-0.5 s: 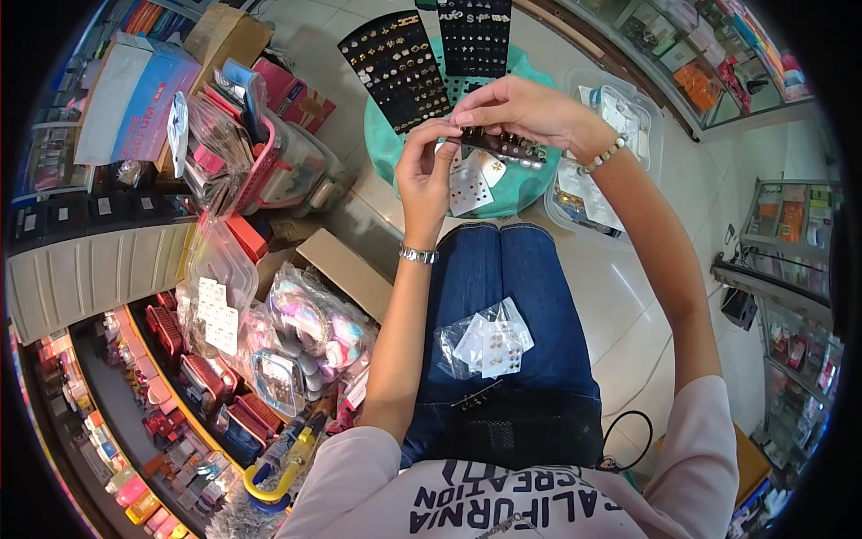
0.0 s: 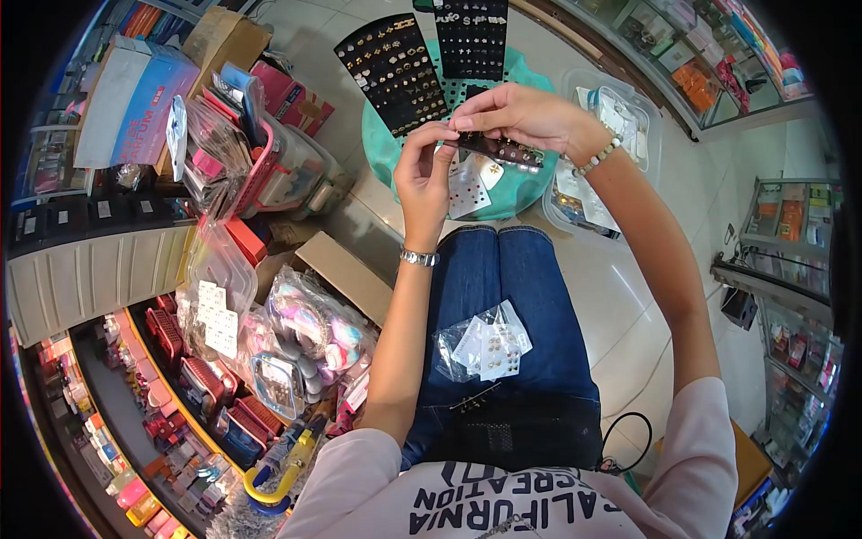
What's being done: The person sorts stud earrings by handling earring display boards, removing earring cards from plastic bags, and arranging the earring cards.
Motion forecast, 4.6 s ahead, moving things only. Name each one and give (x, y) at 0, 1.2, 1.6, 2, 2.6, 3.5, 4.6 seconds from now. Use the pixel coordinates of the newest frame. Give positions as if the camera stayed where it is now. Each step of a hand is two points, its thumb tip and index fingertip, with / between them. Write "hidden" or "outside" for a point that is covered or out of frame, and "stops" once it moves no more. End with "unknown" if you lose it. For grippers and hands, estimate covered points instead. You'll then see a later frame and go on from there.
black earring display board with pearl and gold studs: (497, 150) (504, 146) (501, 148) (502, 138) (498, 118) (501, 100) (492, 87)
right hand: (462, 124)/(457, 129) (467, 128)/(460, 130) (465, 130)/(459, 129) (465, 124)/(461, 124) (463, 98)/(453, 100) (474, 75)/(453, 76) (598, 73)/(587, 64)

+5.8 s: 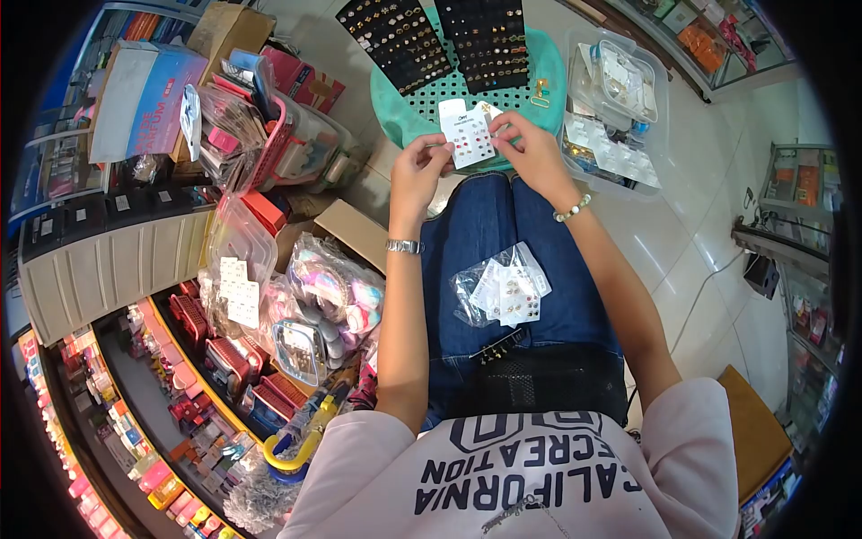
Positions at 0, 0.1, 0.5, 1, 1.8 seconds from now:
white card of colored stud earrings: (469, 139) (468, 143) (476, 189) (515, 209) (541, 245)
left hand: (448, 150)/(448, 146) (445, 156)/(445, 150) (455, 196)/(456, 183) (493, 205)/(496, 194) (533, 254)/(529, 241)
right hand: (498, 147)/(495, 135) (494, 146)/(491, 133) (491, 180)/(488, 170) (525, 200)/(525, 190) (544, 238)/(539, 230)

